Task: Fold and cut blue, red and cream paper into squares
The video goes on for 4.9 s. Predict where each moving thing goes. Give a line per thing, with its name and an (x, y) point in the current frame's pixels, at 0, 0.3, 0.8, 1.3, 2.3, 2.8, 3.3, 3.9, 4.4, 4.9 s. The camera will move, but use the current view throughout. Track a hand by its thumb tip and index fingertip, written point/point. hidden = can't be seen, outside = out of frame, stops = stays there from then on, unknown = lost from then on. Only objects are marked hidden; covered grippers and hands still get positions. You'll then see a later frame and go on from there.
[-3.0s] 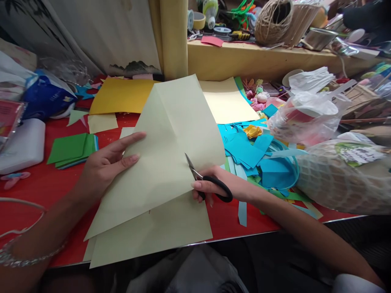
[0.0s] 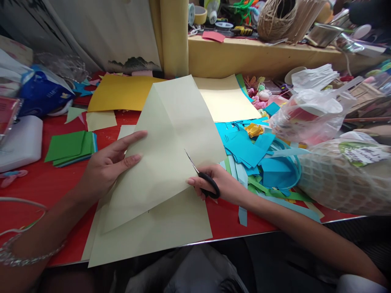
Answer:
creased cream paper sheet: (166, 151) (168, 155) (168, 156) (168, 164) (169, 168) stops
left hand: (143, 155)/(143, 135) (145, 157)/(144, 136) (146, 159)/(145, 138) (149, 161)/(151, 140) (152, 164)/(156, 144) (153, 166)/(159, 145) unknown
right hand: (185, 183)/(201, 194) (186, 180)/(201, 190) (188, 181)/(197, 187) (187, 179)/(203, 186) (188, 176)/(206, 186) (187, 178)/(203, 187) (188, 179)/(205, 187) (188, 178)/(205, 186) (188, 177)/(203, 187) (187, 178)/(202, 187)

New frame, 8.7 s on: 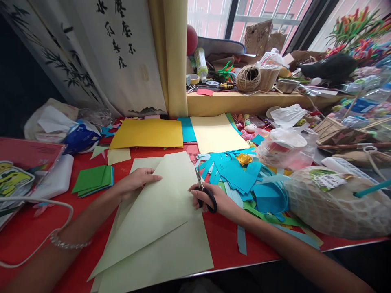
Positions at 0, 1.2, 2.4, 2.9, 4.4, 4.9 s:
black-handled scissors: (203, 190) (204, 201) stops
creased cream paper sheet: (156, 208) (167, 215) (175, 223) (175, 223) (179, 227) (184, 236)
left hand: (163, 180)/(164, 179) (172, 183)/(175, 175) (183, 190)/(185, 182) (183, 190)/(186, 181) (184, 197)/(189, 191) (191, 203)/(194, 198)
right hand: (192, 191)/(190, 195) (192, 210)/(196, 216) (191, 203)/(191, 211) (191, 205)/(191, 211) (191, 204)/(200, 213) (191, 204)/(204, 213)

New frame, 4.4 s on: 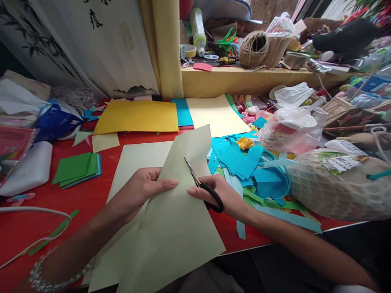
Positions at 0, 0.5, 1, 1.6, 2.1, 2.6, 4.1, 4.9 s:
black-handled scissors: (202, 186) (203, 186) (203, 184) (203, 183) (215, 163) (227, 149) (223, 146) (223, 146)
creased cream paper sheet: (173, 218) (179, 228) (182, 233) (186, 235) (151, 216) (138, 205) (174, 168) (169, 177)
left hand: (178, 185)/(184, 179) (186, 192)/(191, 186) (189, 197)/(195, 191) (192, 200)/(198, 196) (171, 181)/(174, 175) (144, 159)/(142, 153) (172, 192)/(173, 156) (157, 167)/(158, 147)
right hand: (187, 193)/(197, 202) (187, 193)/(202, 201) (187, 193)/(202, 199) (188, 190)/(207, 195) (207, 159)/(202, 170) (213, 151)/(216, 137) (196, 154)/(196, 163) (196, 161)/(200, 169)

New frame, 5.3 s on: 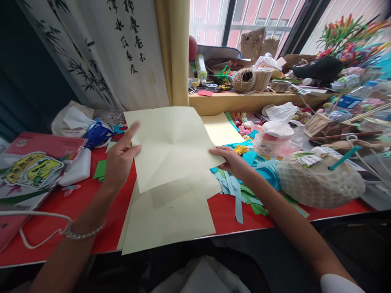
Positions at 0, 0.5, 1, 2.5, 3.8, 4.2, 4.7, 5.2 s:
creased cream paper sheet: (172, 148) (161, 203) (172, 207) (176, 180) (179, 162) (178, 162) (182, 162) (184, 159)
right hand: (210, 150)/(212, 156) (205, 229)/(192, 196) (206, 252)/(188, 238) (202, 178)/(207, 183) (203, 154)/(202, 146) (206, 152)/(201, 146) (211, 148)/(207, 147) (215, 147)/(218, 137)

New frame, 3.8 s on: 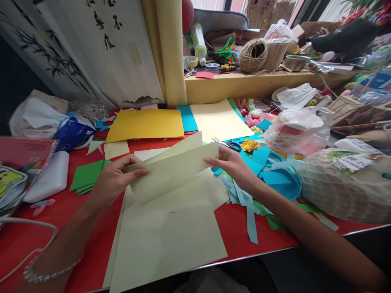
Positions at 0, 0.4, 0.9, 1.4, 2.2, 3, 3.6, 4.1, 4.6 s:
creased cream paper sheet: (174, 169) (172, 170) (178, 169) (181, 166) (179, 166) (180, 167) stops
left hand: (150, 170)/(142, 170) (141, 162)/(130, 148) (150, 167)/(138, 146) (151, 168)/(138, 149) (145, 162)/(140, 154) (146, 163)/(142, 155) (148, 164)/(143, 157) stops
right hand: (206, 158)/(204, 144) (209, 156)/(202, 145) (217, 149)/(210, 146) (222, 148)/(225, 133) (217, 151)/(213, 148) (221, 147)/(215, 148) stops

